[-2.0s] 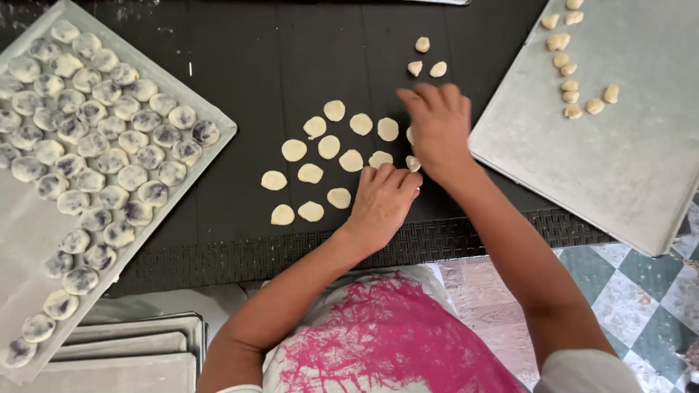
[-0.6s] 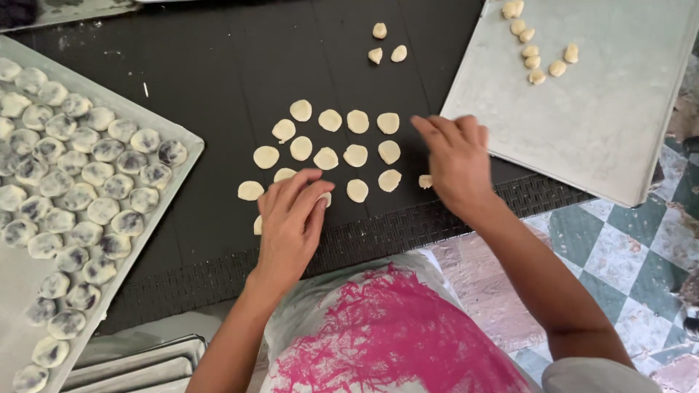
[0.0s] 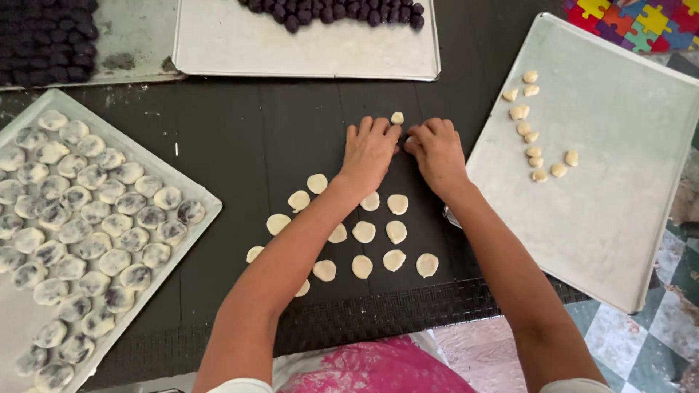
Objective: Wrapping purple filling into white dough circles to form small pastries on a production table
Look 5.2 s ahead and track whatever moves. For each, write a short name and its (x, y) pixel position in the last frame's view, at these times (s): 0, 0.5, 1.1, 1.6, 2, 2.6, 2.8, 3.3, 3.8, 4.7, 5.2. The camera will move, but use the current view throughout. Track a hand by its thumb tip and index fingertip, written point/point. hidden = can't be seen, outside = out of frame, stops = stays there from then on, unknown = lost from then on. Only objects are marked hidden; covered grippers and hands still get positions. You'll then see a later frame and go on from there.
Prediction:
white metal tray of purple filling balls: (307, 38) (307, 38) (307, 38) (307, 38) (307, 38) outside outside (302, 30) (293, 23) (294, 26) (300, 32)
small white dough piece: (398, 118) (398, 118) (389, 122) (383, 125) (354, 159) stops
left hand: (399, 148)/(397, 135) (390, 173)/(393, 163) (339, 158)/(346, 142) (296, 175)/(303, 160) (298, 162)/(305, 147) (329, 84)/(337, 69) (334, 83)/(335, 71) (315, 106)/(312, 100) (313, 99)/(312, 97) (309, 100)/(314, 98) (309, 107)/(313, 98)
right hand: (406, 144)/(412, 134) (418, 141)/(410, 132) (368, 121)/(362, 105) (380, 126)/(384, 122) (355, 130)/(351, 123) (418, 77)/(415, 71) (425, 85)/(418, 77) outside outside outside (387, 17)/(402, 6)

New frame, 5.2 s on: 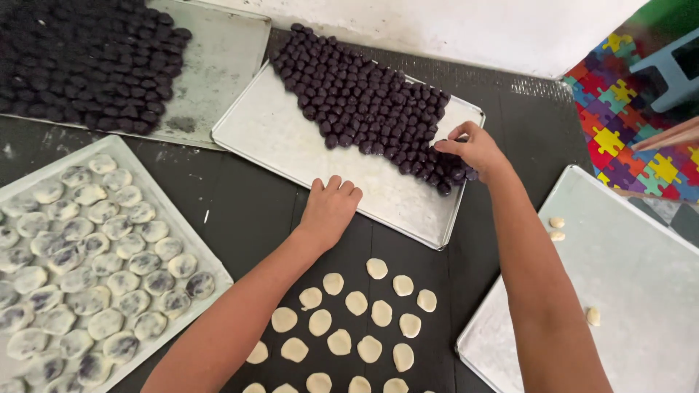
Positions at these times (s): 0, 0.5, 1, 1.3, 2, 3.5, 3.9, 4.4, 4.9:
white metal tray of purple filling balls: (355, 140) (359, 290) stops
handful of purple filling balls: (457, 166) (434, 201) (399, 344) outside outside (354, 356) (348, 359) (378, 336) (378, 336)
left hand: (346, 206)/(352, 200) (437, 233)/(414, 179) (398, 323)/(401, 255) (347, 377)/(341, 329) (257, 367)/(270, 327) (332, 390)/(322, 374) outside/(316, 377) (339, 290)/(342, 282) (390, 275)/(382, 270)
right hand: (438, 146)/(451, 137) (418, 186)/(435, 169) (400, 272)/(404, 252) (366, 355)/(372, 333) (324, 319)/(320, 305) (344, 386)/(325, 353) (347, 374)/(347, 350) (389, 280)/(386, 265) (413, 267)/(413, 255)

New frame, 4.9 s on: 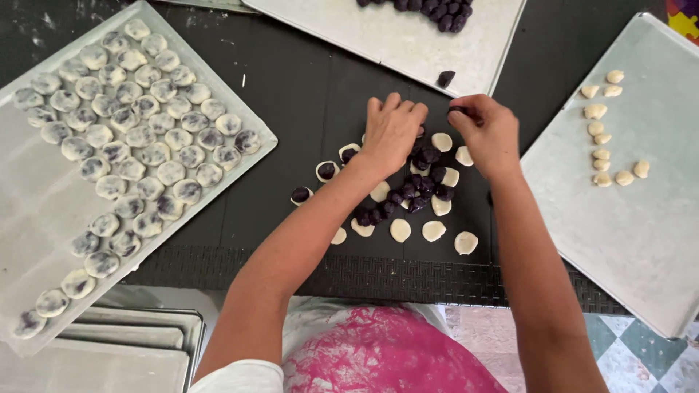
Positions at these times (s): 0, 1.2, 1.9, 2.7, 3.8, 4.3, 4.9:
handful of purple filling balls: (417, 188) (431, 175) (403, 183) (428, 161) stops
left hand: (427, 126)/(419, 120) (417, 200)/(411, 187) (384, 210)/(373, 195) (296, 224)/(290, 215) (327, 226)/(334, 205) (393, 207)/(395, 197) (421, 182)/(418, 178)
right hand: (451, 116)/(452, 103) (451, 176)/(457, 161) (398, 197)/(390, 182) (333, 243)/(333, 233) (423, 204)/(416, 194) (431, 216)/(438, 203) (428, 190)/(432, 177)

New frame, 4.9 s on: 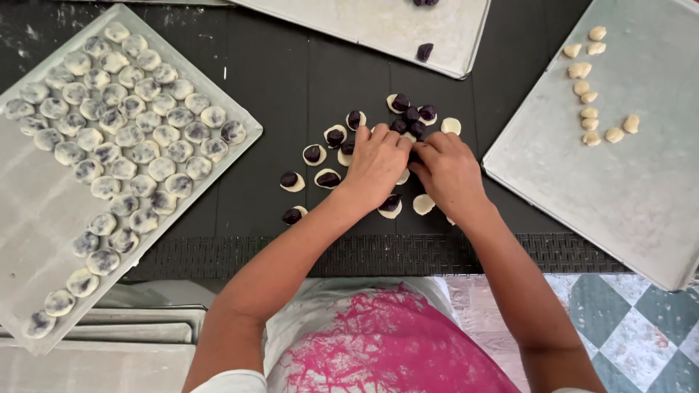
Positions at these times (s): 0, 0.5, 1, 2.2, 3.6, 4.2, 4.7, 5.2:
left hand: (406, 155)/(402, 151) (403, 157)/(401, 149) (419, 155)/(413, 159) (404, 93)/(411, 92) (403, 132)/(397, 117) (410, 145)/(407, 131) (304, 171)/(308, 155) (284, 224)/(279, 210)
right hand: (414, 163)/(416, 148) (438, 164)/(442, 152) (443, 175)/(440, 168) (427, 120)/(427, 102) (423, 105)/(423, 95) (423, 128)/(426, 119) (456, 218)/(456, 214) (328, 205)/(326, 199)

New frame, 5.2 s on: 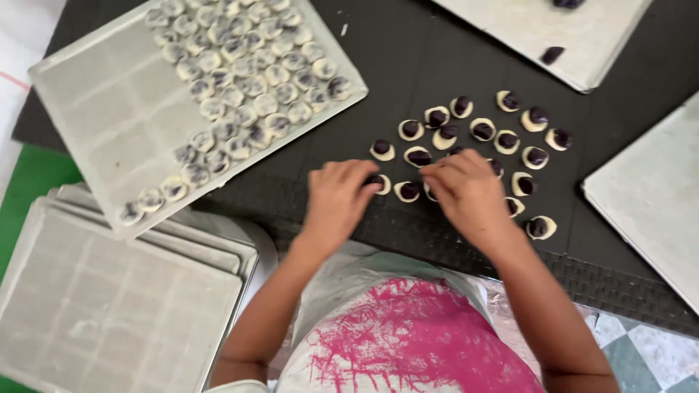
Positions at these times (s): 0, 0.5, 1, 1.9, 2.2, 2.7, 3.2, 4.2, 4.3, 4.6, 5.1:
white dough circle: (378, 184) (374, 184) (372, 200) (349, 197) (347, 190) (339, 185) (333, 185) (341, 184) stops
left hand: (378, 186)/(376, 172) (382, 200)/(376, 168) (377, 204)/(372, 178) (358, 183)/(360, 189) (338, 183)/(340, 155) (340, 193)/(334, 180) (324, 191)/(317, 175) (363, 188)/(365, 167) (396, 198)/(393, 175) (408, 204)/(401, 193) (409, 210)/(403, 199)
right hand: (425, 179)/(425, 173) (379, 181)/(383, 180) (371, 207)/(372, 196) (346, 203)/(349, 194) (341, 191)/(343, 177) (343, 194)/(350, 190) (348, 188)/(347, 179) (384, 133)/(382, 119) (403, 162)/(402, 155) (409, 189)/(406, 185) (409, 214)/(414, 196)

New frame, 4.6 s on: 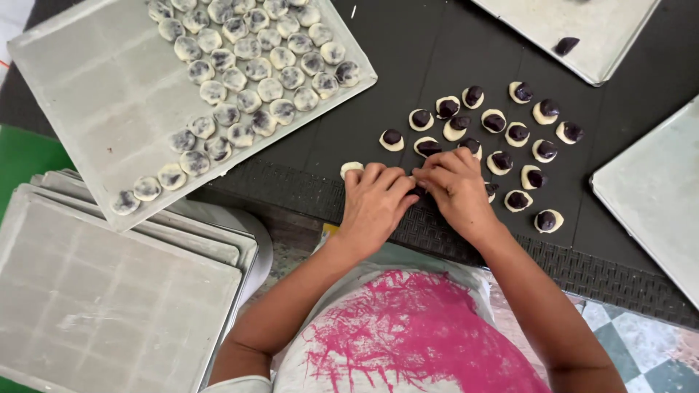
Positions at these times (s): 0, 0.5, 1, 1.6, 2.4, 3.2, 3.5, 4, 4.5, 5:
white dough circle: (413, 180) (419, 196) (415, 190) (415, 200) (402, 197) stops
left hand: (420, 196)/(413, 184) (420, 202)/(416, 191) (426, 197)/(423, 188) (415, 189)/(416, 189) (396, 201)/(401, 185) (356, 142)/(366, 129) (401, 149)/(391, 146) (395, 157)/(384, 141) (395, 142)/(394, 138) (379, 129)/(385, 131)
right hand: (419, 181)/(416, 176) (420, 206)/(426, 188) (412, 204)/(420, 180) (405, 208)/(416, 193) (396, 203)/(406, 190) (380, 148)/(378, 96) (404, 129)/(396, 117) (397, 153)/(390, 147) (383, 165)/(390, 128) (378, 154)/(379, 131)

